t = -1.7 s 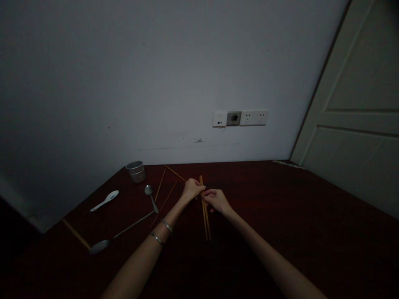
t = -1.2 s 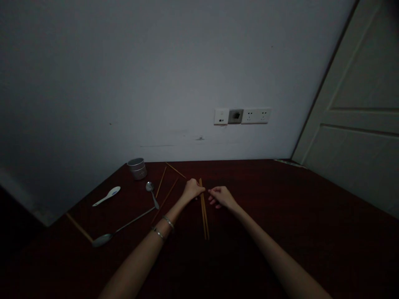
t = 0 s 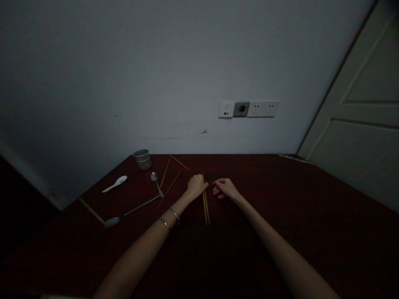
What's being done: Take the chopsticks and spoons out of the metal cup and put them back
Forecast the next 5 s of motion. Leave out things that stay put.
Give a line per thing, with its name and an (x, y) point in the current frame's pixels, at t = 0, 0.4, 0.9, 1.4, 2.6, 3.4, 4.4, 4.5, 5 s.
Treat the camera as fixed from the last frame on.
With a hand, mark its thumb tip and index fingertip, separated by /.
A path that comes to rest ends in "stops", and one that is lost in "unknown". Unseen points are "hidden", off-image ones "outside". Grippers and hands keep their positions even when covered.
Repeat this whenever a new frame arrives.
wooden chopstick: (92, 211) (92, 211) (92, 211) (92, 211) (93, 218) (81, 207) (203, 180) (205, 179) (214, 177)
wooden chopstick: (170, 189) (170, 189) (170, 189) (170, 189) (171, 191) (172, 192) (206, 182) (208, 181) (215, 179)
left hand: (206, 184)/(203, 183) (199, 172)/(196, 170) (200, 162)/(202, 159) (137, 163)/(139, 166) (88, 203)/(81, 209) (83, 186)/(74, 194) (204, 155)/(201, 163) (206, 155)/(203, 163) (212, 156)/(210, 163)
right hand: (214, 182)/(212, 185) (215, 182)/(213, 185) (214, 183)/(212, 185) (192, 176)/(191, 177) (178, 173)/(180, 178) (176, 172)/(179, 174) (202, 155)/(202, 162) (205, 154)/(204, 160) (211, 154)/(211, 158)

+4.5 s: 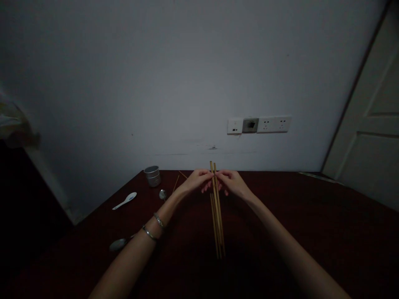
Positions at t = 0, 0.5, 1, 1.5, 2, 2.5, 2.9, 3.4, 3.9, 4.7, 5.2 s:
wooden chopstick: (215, 203) (227, 199) (234, 193) (228, 197) (224, 207) (224, 220) (221, 222) (220, 224) (220, 224) (220, 228) (220, 228)
wooden chopstick: (218, 203) (228, 200) (234, 195) (229, 198) (226, 208) (226, 220) (223, 222) (223, 224) (224, 225) (222, 228) (222, 228)
left hand: (216, 175)/(213, 183) (223, 175)/(220, 182) (225, 175)/(224, 179) (225, 178)/(224, 181) (226, 184)/(225, 187) (211, 179)/(211, 184) (205, 182)/(206, 187) (204, 184)/(206, 189) (205, 184)/(206, 189) (203, 187)/(205, 190) (178, 179)/(176, 181)
right hand: (215, 173)/(214, 179) (221, 172)/(221, 177) (222, 172)/(221, 175) (220, 173)/(220, 175) (220, 176)/(220, 180) (219, 189)/(221, 193) (216, 195)/(220, 198) (217, 200)/(220, 199) (217, 200)/(221, 197) (219, 195)/(221, 198) (207, 181)/(206, 181)

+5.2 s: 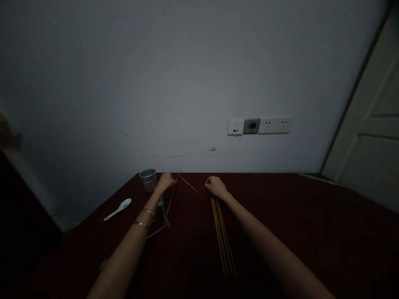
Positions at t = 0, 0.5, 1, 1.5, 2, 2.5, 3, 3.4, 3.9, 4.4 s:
wooden chopstick: (171, 197) (172, 198) (174, 198) (186, 185) (210, 195) (216, 200) (217, 202) (216, 203) (218, 204) (233, 216)
wooden chopstick: (188, 184) (186, 178) (186, 178) (198, 180) (217, 194) (222, 200) (221, 203) (220, 204) (221, 205) (238, 218)
left hand: (177, 183)/(175, 185) (177, 187)/(173, 185) (178, 188)/(175, 186) (187, 174)/(187, 179) (210, 180)/(209, 185) (215, 185)/(213, 190) (215, 187)/(213, 190) (215, 186)/(213, 191) (216, 186)/(214, 190) (234, 195)/(233, 199)
right hand: (208, 185)/(207, 185) (188, 181)/(190, 180) (187, 183)/(188, 181) (199, 179)/(197, 181) (214, 190)/(213, 191) (217, 195)/(216, 196) (216, 196)/(215, 198) (215, 198)/(214, 199) (217, 197)/(216, 200) (229, 184)/(228, 185)

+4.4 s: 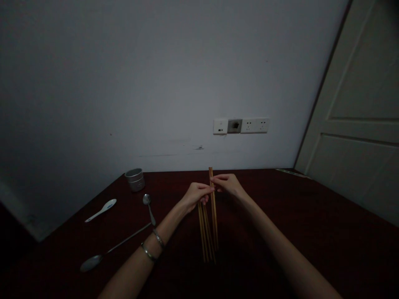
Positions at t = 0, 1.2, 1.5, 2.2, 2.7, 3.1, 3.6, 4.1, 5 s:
wooden chopstick: (213, 208) (214, 223) (214, 226) stops
wooden chopstick: (215, 208) (216, 223) (215, 226) stops
left hand: (214, 189)/(214, 194) (194, 183)/(195, 188) (193, 183)/(195, 188) (193, 185)/(195, 190) (193, 186)/(195, 192) (193, 185)/(195, 191) (180, 178)/(182, 182) (97, 203)/(91, 208) (98, 215)/(90, 225)
right hand: (210, 179)/(211, 181) (208, 194)/(211, 197) (207, 200)/(209, 202) (206, 202)/(211, 201) (205, 202)/(211, 205) (212, 194)/(214, 202) (215, 194)/(216, 202) stops

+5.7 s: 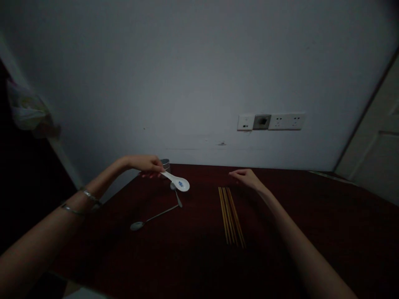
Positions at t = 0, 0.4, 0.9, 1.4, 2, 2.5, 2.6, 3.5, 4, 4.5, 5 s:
white ceramic soup spoon: (176, 180) (214, 199) (227, 193) (239, 194) (239, 199) stops
left hand: (165, 173)/(159, 176) (203, 180)/(201, 182) (218, 168)/(214, 175) (204, 180)/(205, 188) (203, 181)/(204, 189) (203, 182)/(204, 190) (203, 182)/(204, 190) (204, 183)/(205, 191) (205, 186)/(204, 190) (166, 208)/(165, 208) (158, 218)/(159, 217)
right hand: (230, 175)/(229, 178) (213, 186)/(209, 186) (226, 182)/(225, 184) (239, 185)/(239, 188) (237, 190)/(238, 192) (237, 192)/(239, 195) (237, 192)/(239, 195) (245, 181)/(246, 188) (250, 182)/(251, 190) (250, 185)/(250, 192) (250, 186)/(251, 193)

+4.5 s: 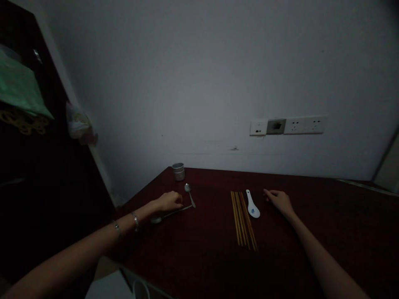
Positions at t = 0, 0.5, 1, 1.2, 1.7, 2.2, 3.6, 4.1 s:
long metal spoon: (174, 213) (173, 213) (173, 214) (172, 208) (208, 180) (237, 178) (265, 201) (265, 203)
left hand: (181, 206)/(180, 206) (174, 214)/(175, 214) (170, 214)/(174, 217) (172, 208)/(175, 211) (209, 182)/(208, 182) (238, 180)/(237, 180) (225, 181)/(222, 187) (224, 180)/(223, 187)
right hand: (264, 190)/(265, 197) (264, 191)/(265, 199) (264, 192)/(265, 198) (264, 192)/(265, 199) (247, 171)/(246, 177) (240, 166)/(240, 167) (261, 187)/(263, 190) (260, 189)/(263, 193)

